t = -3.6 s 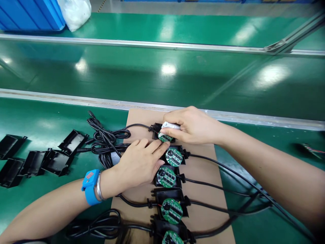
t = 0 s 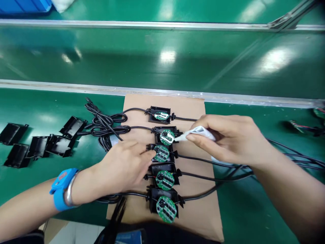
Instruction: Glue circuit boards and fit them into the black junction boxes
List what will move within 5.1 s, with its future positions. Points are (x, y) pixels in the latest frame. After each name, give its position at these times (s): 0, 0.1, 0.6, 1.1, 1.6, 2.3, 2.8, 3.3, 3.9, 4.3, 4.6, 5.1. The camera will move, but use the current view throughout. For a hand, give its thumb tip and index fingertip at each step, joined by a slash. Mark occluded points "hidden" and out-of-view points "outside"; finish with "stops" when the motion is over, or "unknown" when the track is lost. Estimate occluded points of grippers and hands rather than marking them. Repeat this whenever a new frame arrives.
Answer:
white glue tube: (198, 133) (188, 145) (162, 153) (164, 153) (168, 153) (177, 150) (180, 144) (196, 170) (178, 194) (174, 196) (182, 200) (193, 199)
left hand: (150, 160)/(155, 155) (145, 178)/(157, 162) (143, 188)/(159, 166) (145, 186)/(157, 163) (144, 185)/(157, 161) (144, 183)/(158, 161) (144, 185)/(157, 163) (161, 234)/(166, 208) (167, 219)/(166, 196) (169, 221)/(167, 194) (169, 220)/(168, 194) (167, 218)/(167, 194)
right hand: (187, 137)/(191, 138) (179, 148)/(183, 148) (155, 156)/(163, 157) (157, 157)/(166, 158) (161, 157)/(171, 161) (167, 154)/(179, 157) (172, 149)/(181, 150) (183, 179)/(188, 167) (175, 192)/(170, 189) (173, 192)/(170, 192) (180, 194)/(176, 192) (190, 192)/(186, 194)

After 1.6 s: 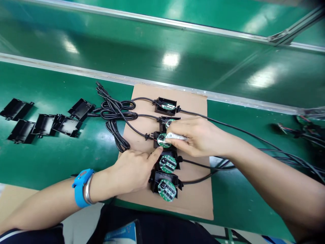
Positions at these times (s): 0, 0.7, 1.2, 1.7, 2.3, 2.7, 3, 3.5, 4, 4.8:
white glue tube: (175, 136) (184, 134) (188, 128) (200, 152) (180, 174) (176, 175) (184, 178) (194, 177) (185, 171) (175, 205)
left hand: (146, 168)/(160, 147) (146, 166)/(161, 147) (147, 167)/(160, 149) (163, 206)/(169, 185) (167, 197)/(168, 177) (169, 199)/(168, 176) (169, 198)/(169, 176) (167, 197)/(168, 176) (168, 197)/(169, 176) (166, 199)/(159, 192)
right hand: (168, 139)/(177, 143) (174, 136)/(184, 140) (180, 132)/(187, 134) (187, 159)/(192, 150) (177, 173)/(173, 169) (176, 172)/(173, 172) (182, 174)/(179, 172) (191, 172)/(188, 173) (183, 165)/(178, 166) (173, 204)/(168, 198)

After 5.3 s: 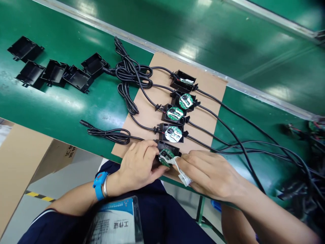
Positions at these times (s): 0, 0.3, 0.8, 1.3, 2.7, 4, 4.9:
white glue tube: (181, 173) (188, 174) (182, 163) (189, 170) (261, 96) (296, 106) (296, 106)
round circuit board with cables: (167, 157) (167, 158) (167, 157) (167, 157) (164, 154) (180, 153) (167, 145)
left hand: (163, 163)/(158, 154) (164, 164)/(158, 154) (163, 164)/(158, 153) (164, 164)/(157, 153) (152, 158)/(154, 150) (150, 146)/(153, 144) (148, 143)/(149, 143)
right hand: (182, 167)/(174, 164) (191, 168)/(180, 166) (186, 158)/(177, 159) (194, 166)/(186, 168) (265, 93)/(272, 96) (202, 165)/(193, 164) (174, 160)/(165, 148)

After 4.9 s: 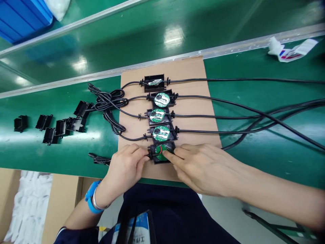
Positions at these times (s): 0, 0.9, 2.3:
left hand: (145, 156)/(147, 155) (146, 161)/(150, 161) (155, 166)/(165, 158)
right hand: (177, 165)/(165, 154) (177, 162)/(165, 154) (184, 153)/(178, 156)

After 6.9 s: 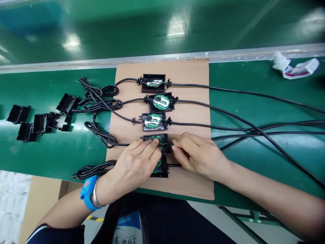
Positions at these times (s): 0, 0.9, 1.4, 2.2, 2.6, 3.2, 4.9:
left hand: (152, 156)/(159, 151) (156, 151)/(165, 140) (127, 123)/(135, 118) (143, 122)/(140, 119) (133, 125)/(137, 117) (133, 121)/(132, 126) (145, 131)/(155, 129)
right hand: (175, 145)/(176, 150) (176, 141)/(172, 147) (174, 124)/(168, 118) (172, 125)/(156, 124) (162, 124)/(152, 122) (162, 125)/(151, 121) (177, 126)/(175, 130)

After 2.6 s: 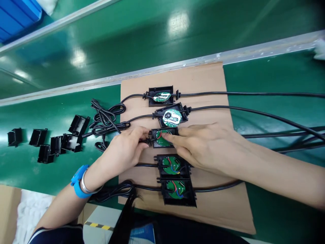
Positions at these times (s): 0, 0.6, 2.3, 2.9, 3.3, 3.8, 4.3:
round circuit board with cables: (164, 138) (164, 138) (167, 138) (164, 138) (164, 138) (163, 137) (162, 148)
left hand: (144, 143)/(148, 134) (144, 139)/(143, 143) (159, 150)/(169, 146) (161, 151)/(170, 147) (162, 154)/(174, 143) (157, 152)/(174, 141) (148, 129)/(155, 120)
right hand: (176, 141)/(165, 137) (177, 142)/(163, 136) (195, 144)/(193, 147) (185, 142)/(191, 150) (186, 141)/(184, 147) (185, 138)/(180, 141) (196, 122)/(191, 117)

